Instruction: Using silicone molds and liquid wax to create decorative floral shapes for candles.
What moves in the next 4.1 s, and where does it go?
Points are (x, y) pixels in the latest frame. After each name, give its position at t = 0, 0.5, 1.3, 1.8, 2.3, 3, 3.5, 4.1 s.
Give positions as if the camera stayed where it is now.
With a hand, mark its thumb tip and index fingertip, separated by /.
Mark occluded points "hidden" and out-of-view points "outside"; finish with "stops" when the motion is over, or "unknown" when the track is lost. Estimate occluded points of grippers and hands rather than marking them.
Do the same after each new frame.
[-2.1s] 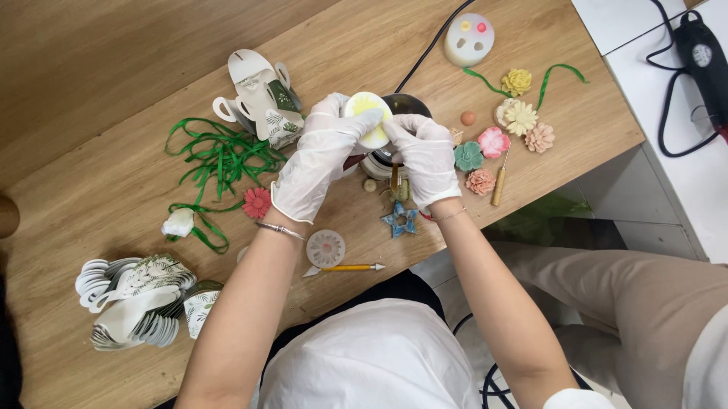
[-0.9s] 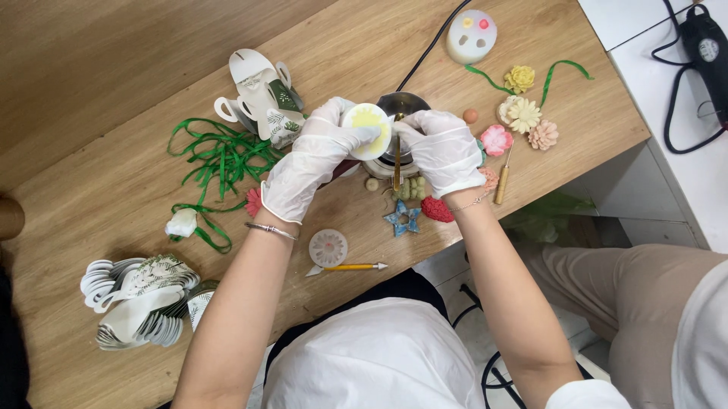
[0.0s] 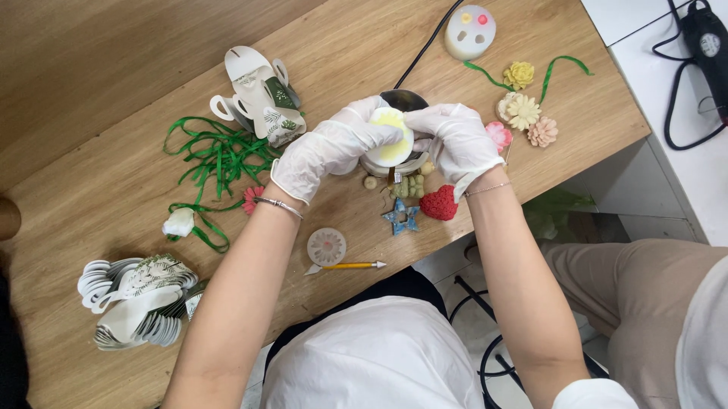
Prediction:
round white silicone flower mold: (389, 137) (390, 143) (388, 145) (388, 147) (388, 154) (371, 171) (377, 167) (356, 222)
yellow wax daisy: (390, 135) (391, 139) (390, 142) (389, 144) (390, 152) (372, 168) (376, 164) (357, 221)
left hand: (398, 135)/(399, 122) (401, 139)/(402, 131) (403, 146)/(399, 139) (395, 149)/(394, 140) (402, 158)/(410, 147) (383, 163)/(388, 137) (387, 183)/(398, 140) (349, 182)/(356, 189)
right hand: (412, 116)/(411, 119) (412, 115)/(417, 121) (403, 113)/(406, 118) (411, 107)/(410, 111) (405, 124)/(401, 126) (409, 118)/(418, 121) (421, 142)/(419, 124) (380, 193)/(368, 196)

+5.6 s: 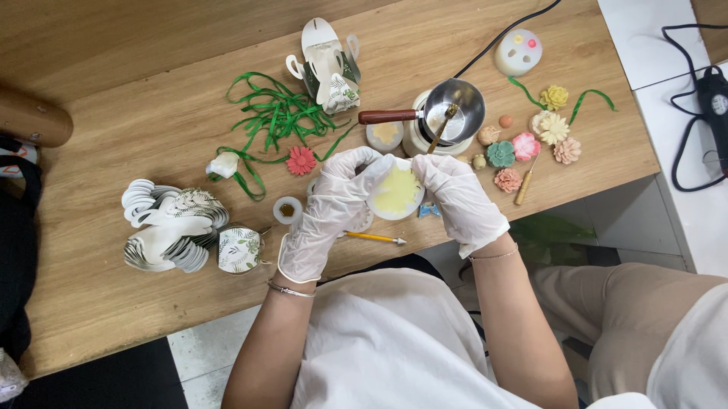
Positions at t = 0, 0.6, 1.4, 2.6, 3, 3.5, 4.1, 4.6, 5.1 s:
round white silicone flower mold: (395, 190) (393, 197) (391, 177) (386, 196) (393, 175) (392, 183) (389, 181) (400, 168) (399, 170)
yellow wax daisy: (395, 189) (393, 197) (392, 177) (386, 196) (394, 175) (393, 182) (390, 181) (400, 167) (399, 170)
left hand: (386, 161)/(389, 168) (395, 172)/(387, 180) (379, 160)/(385, 159) (382, 160)/(390, 179) (379, 161)/(389, 171) (391, 184)/(393, 171) (385, 191)/(390, 176) (368, 161)/(381, 156) (363, 158)/(377, 155)
right hand: (419, 161)/(408, 172) (407, 174)/(402, 180) (430, 163)/(413, 161) (405, 171)/(400, 179) (414, 161)/(404, 168) (413, 166)/(405, 169) (416, 165)/(406, 165) (430, 151)/(407, 142) (429, 158)/(402, 147)

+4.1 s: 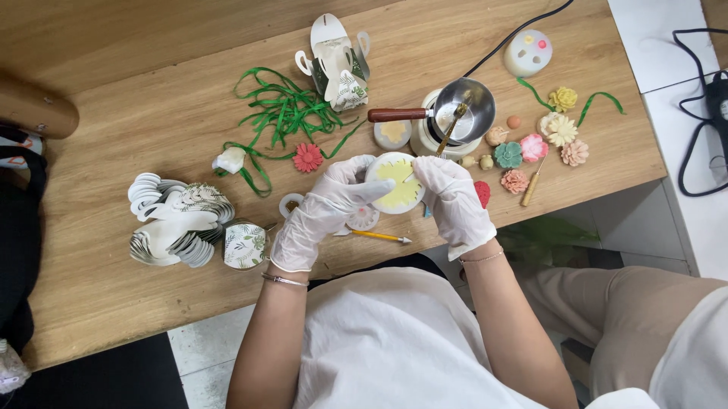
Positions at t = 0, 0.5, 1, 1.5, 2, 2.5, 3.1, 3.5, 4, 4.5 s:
round white silicone flower mold: (395, 183) (406, 170) (405, 171) (407, 171) (406, 179) (419, 181) (417, 180) (418, 176) (466, 149) (426, 209)
yellow wax daisy: (396, 183) (406, 169) (405, 172) (408, 169) (408, 178) (418, 180) (398, 198) (402, 198) (385, 193) (364, 189)
left hand: (391, 193)/(396, 177) (375, 161)/(388, 157) (369, 159)/(384, 156) (374, 157)/(391, 157) (375, 158)/(395, 162) (389, 163)/(406, 164) (364, 145)/(432, 143) (379, 157)/(432, 147) (372, 154)/(420, 143) (321, 144)/(399, 134)
right hand: (422, 168)/(412, 167) (437, 154)/(415, 144) (437, 161)/(409, 149) (438, 163)/(414, 153) (431, 171)/(411, 156) (438, 173)/(432, 158) (408, 196)/(424, 173) (405, 198)/(432, 185) (457, 169)/(489, 161) (451, 203)/(446, 196)

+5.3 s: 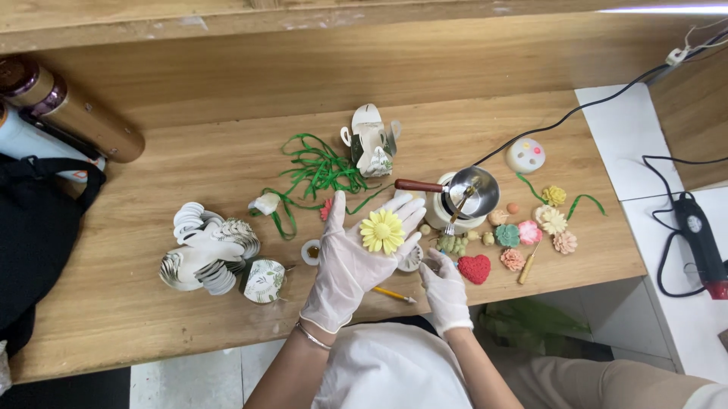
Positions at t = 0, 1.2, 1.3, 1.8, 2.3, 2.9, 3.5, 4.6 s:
yellow wax daisy: (382, 232) (497, 132) (450, 159) (404, 256) (325, 272) (336, 256) (376, 255) (396, 254)
wooden-handled awl: (528, 265) (528, 265) (528, 265) (528, 265) (528, 265) (535, 262) (529, 265) (464, 213)
left hand: (333, 196)/(407, 193) (368, 238)/(408, 235) (350, 206)/(403, 200) (399, 258)/(392, 232) (309, 258)/(327, 254) (307, 247)/(320, 242) (346, 246)/(365, 240) (363, 261)/(383, 243)
right hand: (421, 267)/(426, 258) (472, 165)/outside (430, 208)/(507, 58) (403, 284)/(426, 210) (534, 253)/(537, 251) (521, 278)/(538, 270) (520, 274)/(532, 276) (470, 231)/(471, 197)

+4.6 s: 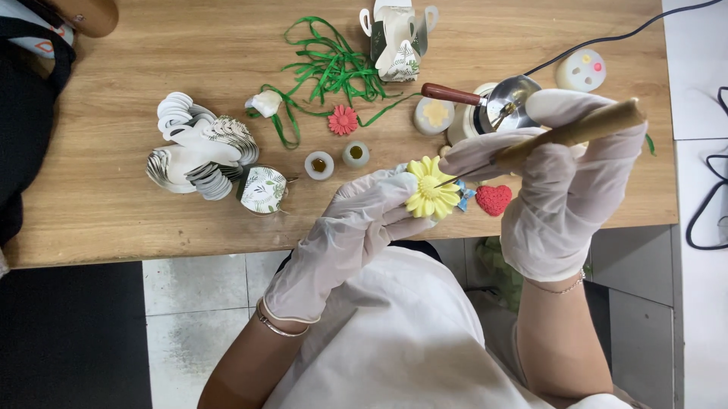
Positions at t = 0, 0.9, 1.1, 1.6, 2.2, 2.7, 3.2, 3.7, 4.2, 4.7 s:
left hand: (391, 193)/(415, 175) (387, 194)/(414, 176) (385, 197)/(415, 175) (387, 194)/(414, 174) (381, 197)/(414, 174) (395, 191)/(419, 179) (393, 193)/(418, 182) (390, 193)/(416, 183) (375, 197)/(412, 180) (387, 193)/(417, 176)
right hand: (555, 165)/(554, 120) (523, 152)/(535, 115) (518, 150)/(526, 118) (495, 157)/(512, 121) (486, 163)/(500, 127) (485, 161)/(494, 129) (485, 164)/(490, 130) (482, 163)/(489, 131) (481, 162)/(488, 132) (476, 160)/(487, 130)

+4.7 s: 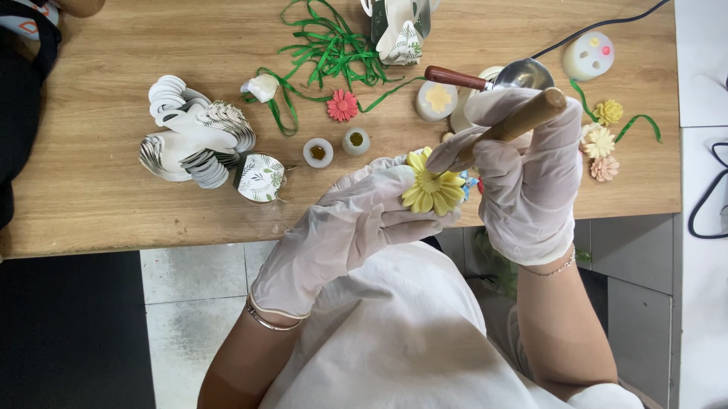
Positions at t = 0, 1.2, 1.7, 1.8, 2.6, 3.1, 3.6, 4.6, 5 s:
yellow wax daisy: (431, 183) (424, 175) (418, 180) (417, 177) (392, 176) (392, 186) (405, 184) (416, 187) (432, 186)
wooden-handled awl: (505, 130) (475, 149) (475, 156) (497, 151) (481, 179) (457, 179) (457, 179) hidden hidden
left hand: (390, 182)/(421, 164) (411, 173)/(420, 164) (410, 167)/(412, 161) (407, 168)/(406, 160) (381, 168)/(385, 163) (377, 174)/(378, 169) (386, 174)/(388, 168) (399, 178)/(404, 167) (413, 180)/(419, 165)
right hand: (488, 149)/(501, 115) (454, 162)/(460, 144) (449, 162)/(443, 142) (458, 160)/(456, 143) (458, 201)/(477, 183) (450, 177)/(457, 174) (446, 164)/(455, 166) (472, 185)/(484, 158) (462, 193)/(495, 167)

